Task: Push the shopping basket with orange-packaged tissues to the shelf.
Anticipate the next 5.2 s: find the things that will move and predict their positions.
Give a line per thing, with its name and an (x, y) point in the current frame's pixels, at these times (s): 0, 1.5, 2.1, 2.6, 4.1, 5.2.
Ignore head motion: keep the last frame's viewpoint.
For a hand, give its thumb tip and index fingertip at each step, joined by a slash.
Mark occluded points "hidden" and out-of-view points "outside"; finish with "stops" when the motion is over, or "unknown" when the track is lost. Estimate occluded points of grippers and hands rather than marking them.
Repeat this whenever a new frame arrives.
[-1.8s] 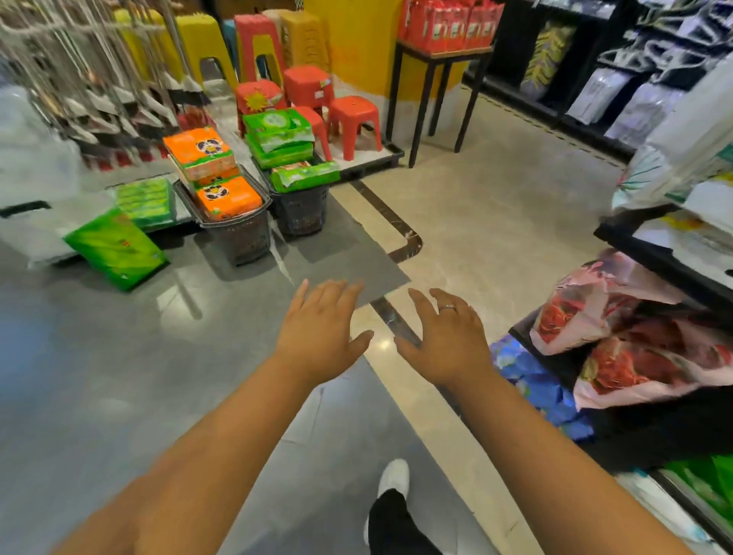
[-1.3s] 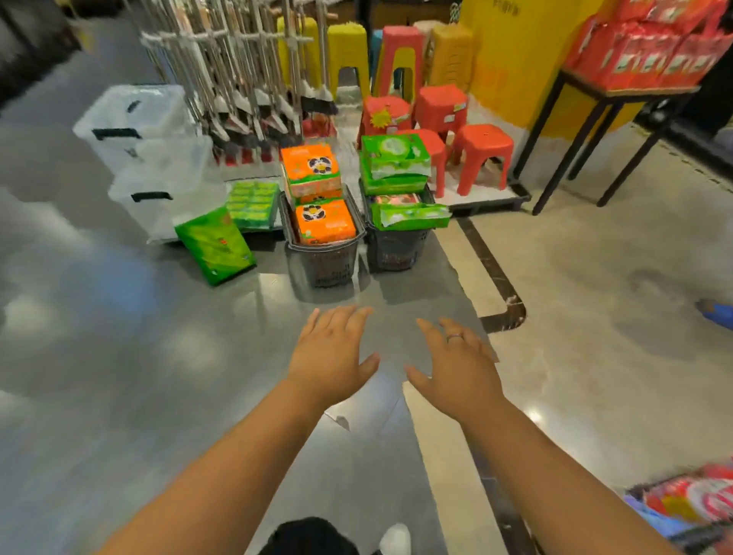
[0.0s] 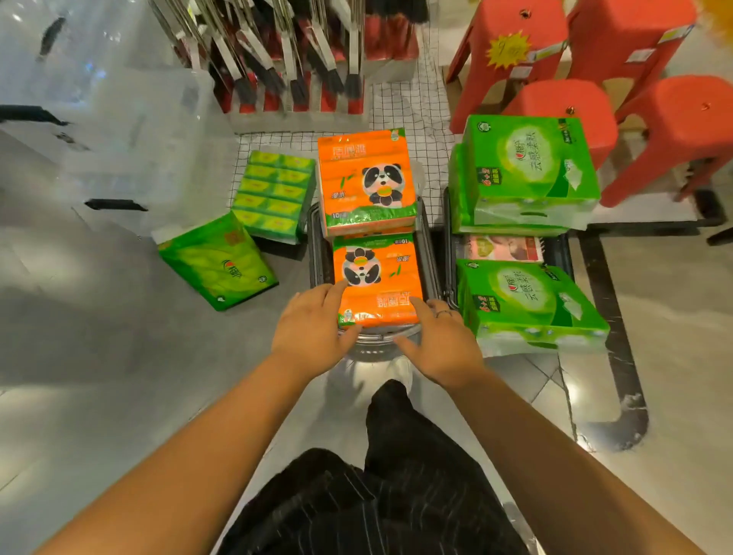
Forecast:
black shopping basket with orange tissue packs: (372, 246) (364, 268) (354, 259) (353, 237) outside hidden
left hand: (361, 314)/(342, 269) (328, 263)/(302, 238) (316, 265)/(297, 237) (305, 240)/(289, 200) outside unknown
right hand: (397, 324)/(415, 284) (391, 271)/(421, 253) (389, 268)/(423, 252) (399, 250)/(441, 232) unknown

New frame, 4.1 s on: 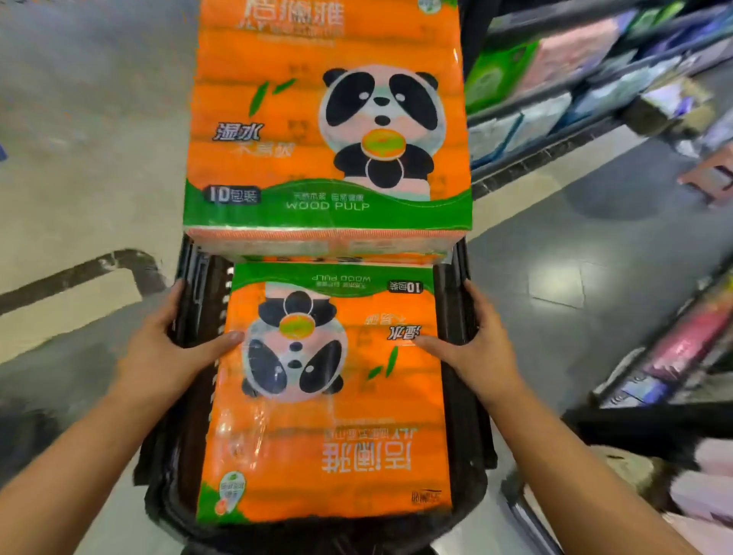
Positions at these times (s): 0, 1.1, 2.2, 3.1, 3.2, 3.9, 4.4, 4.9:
black shopping basket with orange tissue packs: (326, 303) (682, 127) (670, 52) (601, 110) (594, 115) (581, 126) (591, 114) (591, 114)
left hand: (238, 332)/(183, 274) (648, 95)/(617, 80) (636, 46)/(629, 34) (577, 104)/(569, 95) (572, 109)/(564, 100) (561, 120)/(552, 111) (566, 118)/(566, 110) (612, 66)/(603, 60)
right hand: (419, 338)/(461, 278) (711, 162)/outside (683, 76)/(706, 90) (609, 128)/(625, 141) (603, 133)/(619, 147) (589, 147)/(608, 155) (589, 134)/(599, 140) (625, 81)/(631, 80)

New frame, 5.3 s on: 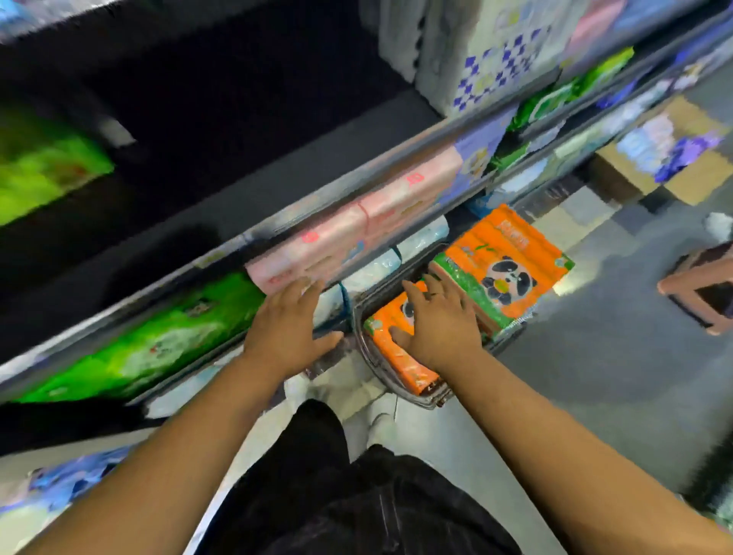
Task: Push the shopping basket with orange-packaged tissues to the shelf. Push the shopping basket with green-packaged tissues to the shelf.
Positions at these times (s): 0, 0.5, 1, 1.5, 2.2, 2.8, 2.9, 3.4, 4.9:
left hand: (334, 336)/(314, 284) outside outside unknown
right hand: (385, 324)/(402, 274) outside outside unknown

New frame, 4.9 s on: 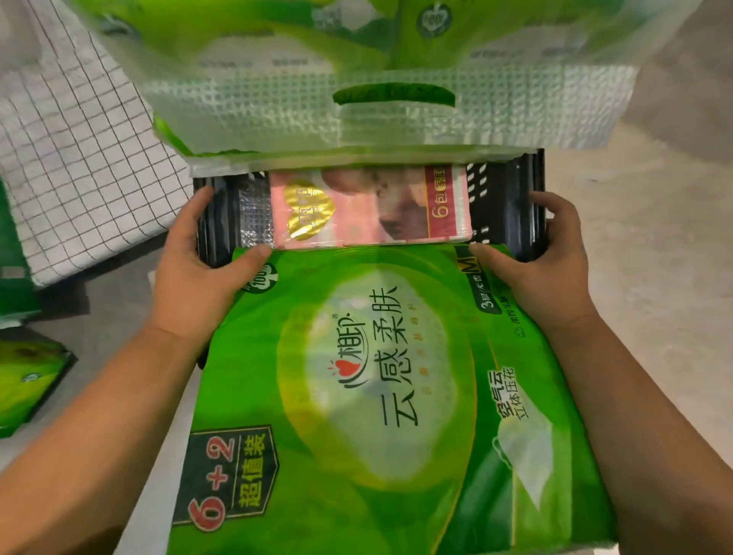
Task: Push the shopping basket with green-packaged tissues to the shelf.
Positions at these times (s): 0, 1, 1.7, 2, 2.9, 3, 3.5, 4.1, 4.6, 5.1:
black shopping basket with green tissue packs: (369, 217) outside outside outside outside hidden outside outside outside outside
green tissue pack: (389, 395) outside outside outside outside outside outside outside outside outside

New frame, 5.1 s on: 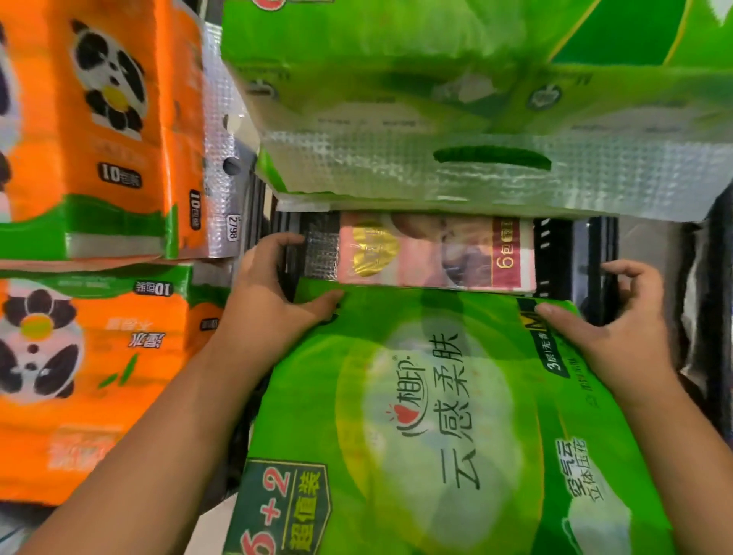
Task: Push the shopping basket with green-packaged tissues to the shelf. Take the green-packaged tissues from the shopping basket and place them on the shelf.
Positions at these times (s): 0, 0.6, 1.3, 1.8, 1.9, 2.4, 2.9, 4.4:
black shopping basket with green tissue packs: (438, 254) (432, 238) (457, 263) (457, 263) (457, 263) (457, 263) (457, 263) hidden
green tissue pack: (441, 418) (437, 422) (432, 436) (432, 428) (433, 448) outside hidden hidden
left hand: (340, 297)/(306, 241) (324, 281)/(293, 217) (324, 424)/(266, 321) (330, 464)/(290, 383) (325, 490)/(283, 400) outside unknown
right hand: (535, 300)/(600, 262) (528, 293)/(586, 253) (522, 433)/(590, 353) (507, 438)/(606, 368) (517, 465)/(619, 378) outside unknown

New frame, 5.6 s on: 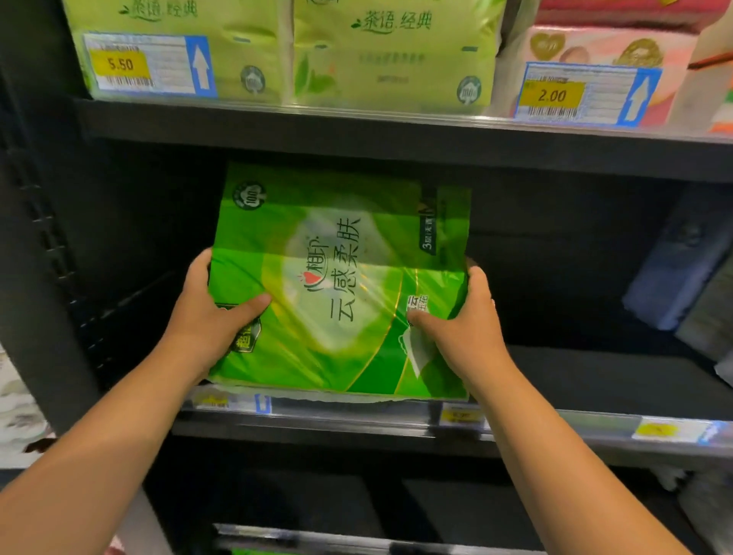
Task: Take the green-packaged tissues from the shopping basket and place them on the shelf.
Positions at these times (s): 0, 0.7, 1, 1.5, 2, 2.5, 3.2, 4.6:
green tissue pack: (338, 286) (338, 265) (339, 263) (323, 249) (315, 241) (316, 236) (320, 233) (321, 231)
left hand: (268, 296)/(229, 248) (274, 311)/(227, 249) (275, 323)/(221, 245) (274, 304)/(245, 234) (284, 292)/(288, 256) (276, 295)/(302, 272) (300, 297)/(319, 246) (287, 308)/(302, 282)
right hand: (404, 315)/(445, 269) (390, 331)/(426, 302) (390, 335)/(420, 301) (367, 312)/(410, 267) (347, 334)/(326, 294) (319, 339)/(326, 292) (359, 308)/(341, 264) (335, 311)/(341, 283)

